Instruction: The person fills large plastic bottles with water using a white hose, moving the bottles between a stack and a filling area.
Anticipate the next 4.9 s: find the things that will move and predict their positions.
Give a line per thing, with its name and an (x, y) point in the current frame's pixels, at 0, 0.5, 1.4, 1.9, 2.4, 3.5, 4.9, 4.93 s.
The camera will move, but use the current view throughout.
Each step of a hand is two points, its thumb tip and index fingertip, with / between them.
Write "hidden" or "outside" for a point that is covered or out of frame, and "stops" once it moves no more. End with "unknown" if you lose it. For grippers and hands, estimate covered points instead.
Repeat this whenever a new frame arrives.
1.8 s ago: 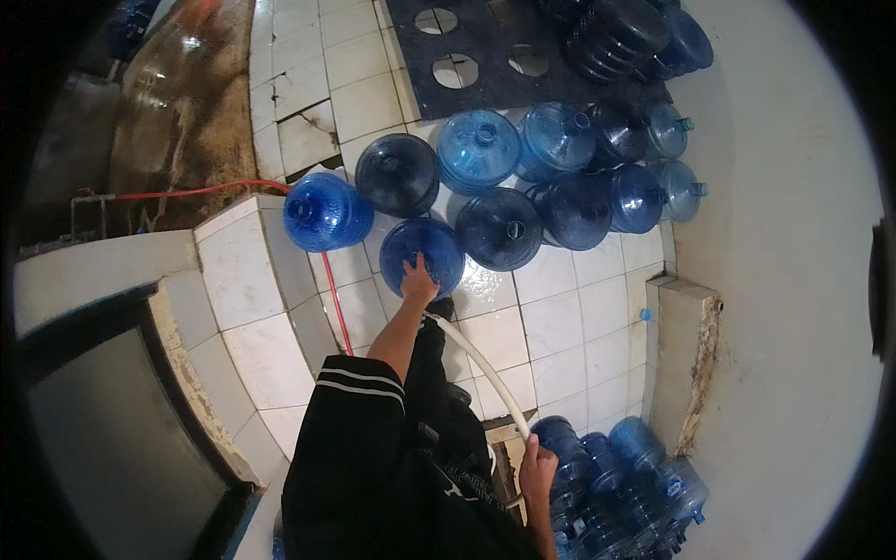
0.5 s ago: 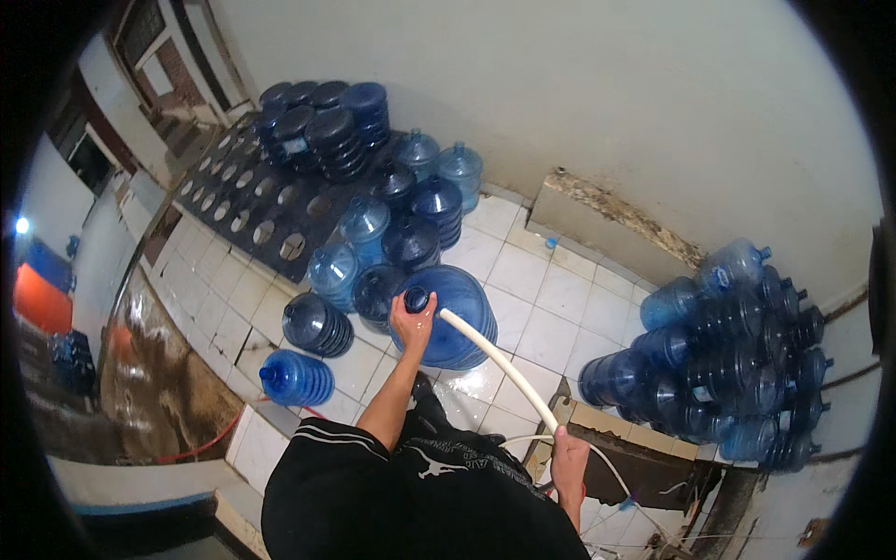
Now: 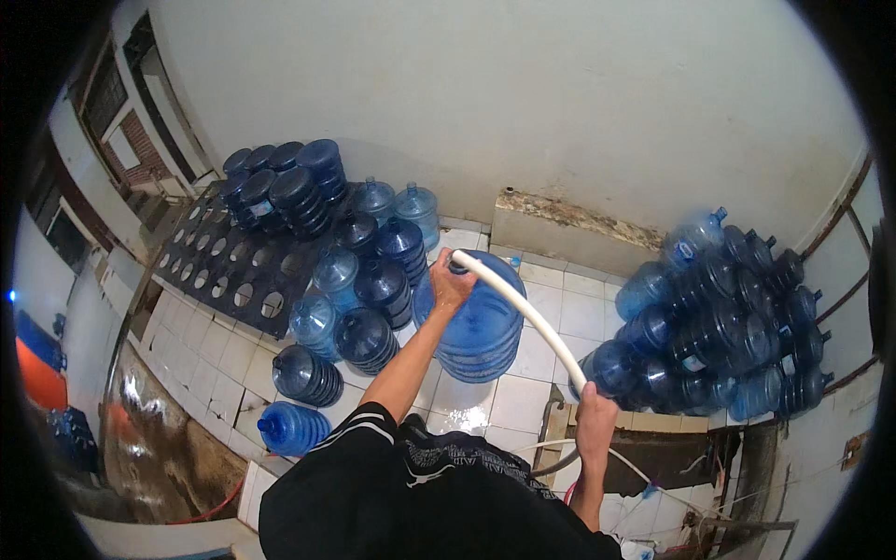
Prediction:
white hose: (535, 316) (534, 312) (586, 304) (620, 320) (583, 328) (497, 351) (635, 417) (640, 418)
blue plastic bottle with blue label: (470, 316) (468, 323) (479, 296) (464, 280) (449, 280) (454, 349) (544, 308) (550, 305)
left hand: (478, 263)/(460, 259) (494, 267)/(481, 257) (364, 244)/(366, 242) (338, 237)/(339, 235) (358, 228)/(355, 230) (470, 328)/(465, 309) (575, 263)/(557, 252) (579, 261)/(561, 249)
right hand: (588, 386)/(586, 418) (581, 384)/(575, 417) (616, 380)/(596, 409) (639, 398)/(619, 422) (613, 399)/(597, 428) (534, 412)/(531, 444) (623, 468)/(599, 482) (624, 471)/(599, 485)

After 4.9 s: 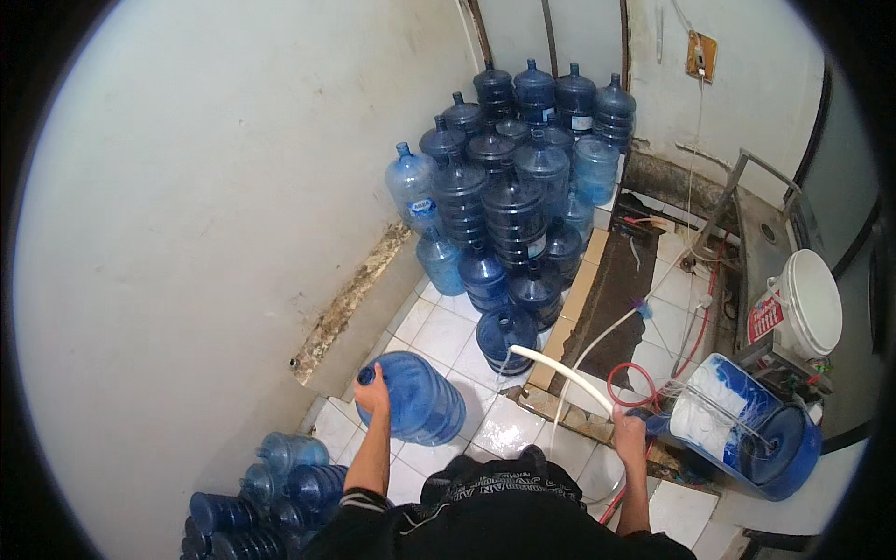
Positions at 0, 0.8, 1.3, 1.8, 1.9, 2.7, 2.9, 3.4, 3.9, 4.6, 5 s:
white hose: (568, 371) (658, 389) (631, 377) (609, 394) (604, 391) (547, 339) (523, 340) (421, 407) (357, 512) (388, 559) outside
blue plastic bottle with blue label: (414, 399) (435, 324) (449, 319) (459, 322) stops
left hand: (377, 367)/(358, 376) (431, 295)/(411, 300) (451, 299)/(436, 298) (460, 307)/(446, 303) (459, 311)/(445, 304) (423, 394)/(408, 395) (410, 423)/(402, 427) (402, 503)/(402, 507) outside (396, 553)/outside outside
right hand: (617, 409)/(619, 434) (664, 443)/(645, 473) (635, 422)/(613, 449) (607, 434)/(584, 459) (603, 433)/(579, 456) (582, 376)/(581, 405) (569, 367)/(579, 393) (477, 400)/(507, 412) (387, 496)/(416, 497) outside outside

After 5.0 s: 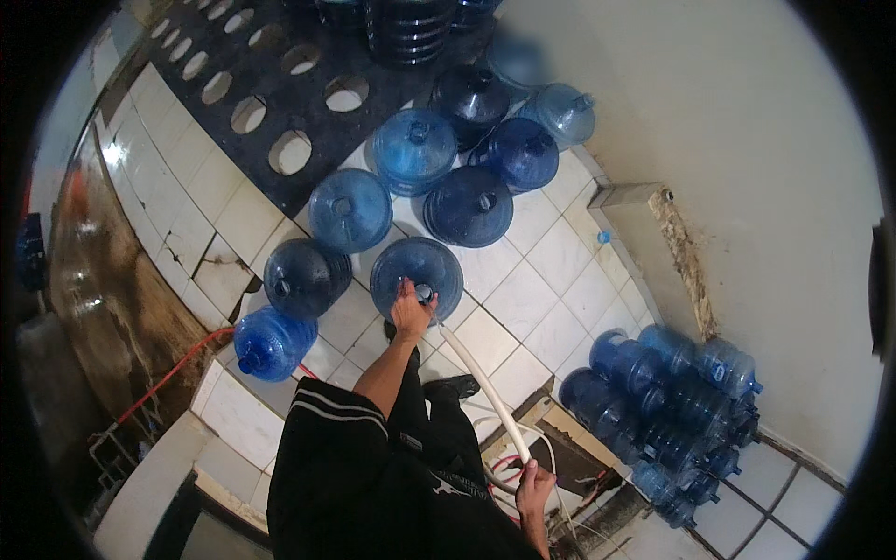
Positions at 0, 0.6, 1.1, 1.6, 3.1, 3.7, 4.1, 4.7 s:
white hose: (490, 392) (560, 428) (636, 448) (653, 454) (705, 427) (641, 455) (651, 453) (629, 440)
dark grey-blue plastic bottle: (416, 281) (463, 308) (558, 346) (575, 365) (636, 339) (611, 337) (572, 351) (540, 337)
left hand: (434, 294)/(410, 278) (496, 308)/(462, 298) (634, 381)/(636, 366) (671, 366)/(668, 354) (649, 310)/(651, 307) (709, 329)/(706, 314) (651, 388)/(658, 373) (631, 332)/(629, 313)
right hand: (532, 459)/(524, 480) (590, 495)/(579, 507) (632, 499)/(609, 508) (630, 509)/(606, 517) (674, 472)/(644, 476) (616, 512)/(589, 517) (628, 510)/(602, 516) (613, 502)/(590, 511)

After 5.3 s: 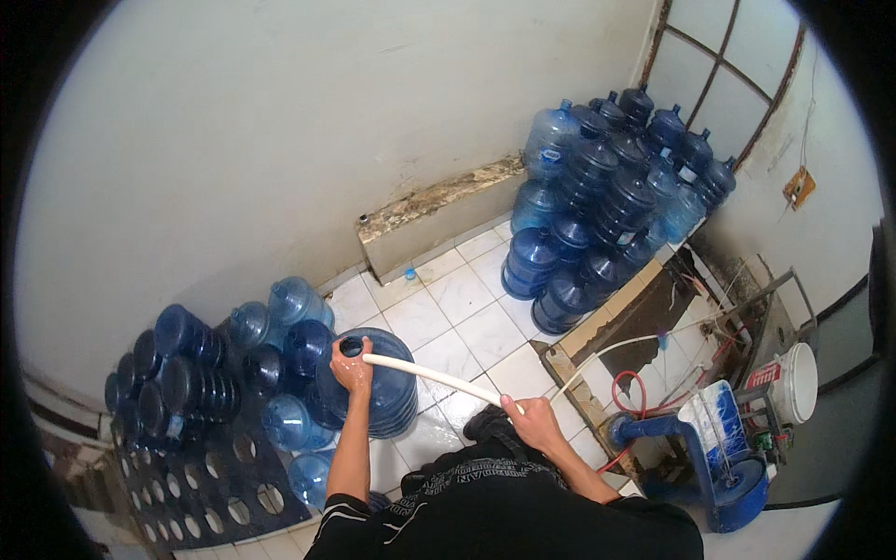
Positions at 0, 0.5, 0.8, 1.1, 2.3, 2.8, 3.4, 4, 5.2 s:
white hose: (440, 377) (584, 326) (627, 361) (647, 415) (675, 388) (611, 346) (526, 264) (414, 391) (452, 551)
dark grey-blue plastic bottle: (370, 382) (403, 322) (434, 275) (463, 248) (501, 230) stops
left hand: (365, 339)/(346, 340) (383, 271)/(362, 285) (438, 231)/(409, 236) (475, 211)/(451, 213) (512, 219)/(496, 211) (465, 275)/(462, 277) (405, 416)/(409, 417) (421, 534)/(421, 535) outside
right hand: (504, 399)/(519, 419) (605, 362)/(595, 386) (634, 405)/(613, 423) (623, 452)/(620, 467) (623, 419)/(625, 439) (621, 377)/(621, 395) (570, 273)/(580, 300) (466, 365)/(499, 370) (486, 529)/(509, 521)

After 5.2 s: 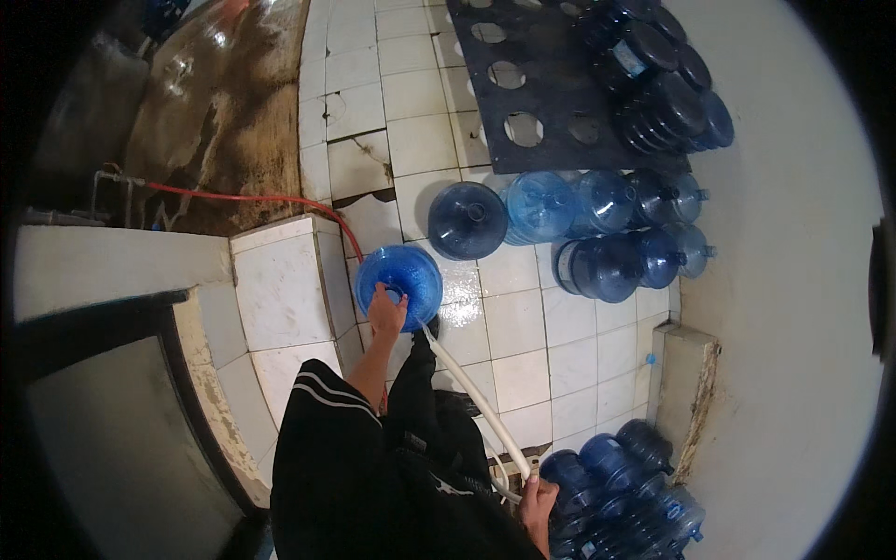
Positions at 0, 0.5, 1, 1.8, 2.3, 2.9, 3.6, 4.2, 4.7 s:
white hose: (479, 400) (551, 446) (631, 489) (650, 503) (630, 493) (659, 500) (678, 502) (624, 512) (632, 521)
bright blue plastic bottle: (399, 287) (477, 345) (610, 399) (618, 442) (621, 422) (641, 427) (667, 419) (675, 423) (624, 451)
left hand: (404, 297)/(383, 285) (502, 349)/(480, 333) (661, 424)/(657, 407) (687, 437)/(686, 427) (696, 409)/(692, 398) (678, 349)/(676, 351) (702, 347)/(704, 341) (743, 380)/(742, 371) (674, 459)/(684, 446)
right hand: (533, 474)/(530, 494) (572, 515)/(556, 528) (603, 545)/(578, 551) (609, 554)/(580, 555) (589, 551)/(561, 552) (608, 552)/(580, 553) (630, 541)/(603, 540) (580, 559)/(555, 559) outside

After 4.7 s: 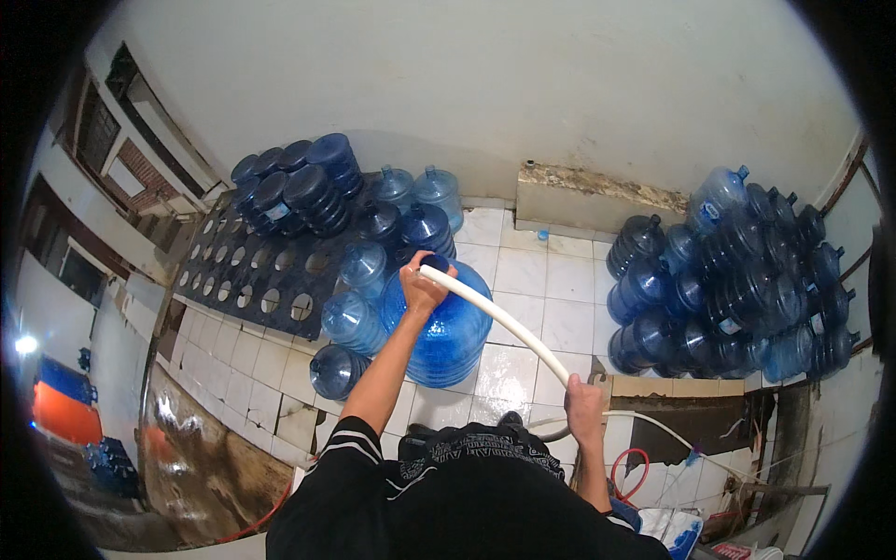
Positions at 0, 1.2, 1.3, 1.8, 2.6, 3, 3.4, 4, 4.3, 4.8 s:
white hose: (507, 321) (620, 339) (629, 347) (626, 460) (620, 454) (630, 442) (663, 422) (699, 365) (676, 326) (598, 272)
bright blue plastic bottle: (438, 321) (576, 241) (584, 241) (706, 246) (720, 281) (717, 281) (716, 279) (705, 286) stops
left hand: (452, 268)/(434, 260) (597, 211)/(587, 203) (606, 209)/(596, 201) (733, 204)/(723, 188) (746, 267)/(742, 252) (743, 269)/(740, 256) (724, 270)/(728, 248) (645, 267)/(642, 257) (615, 275)/(610, 267) (482, 301)/(473, 299)
right hand: (574, 375)/(572, 408) (610, 394)/(583, 414) (613, 402)/(584, 418) (600, 478)/(571, 475) (583, 450)/(555, 433) (594, 432)/(567, 415) (632, 424)/(603, 413) (687, 397)/(663, 411) (688, 372)/(670, 397) (633, 308)/(631, 339)

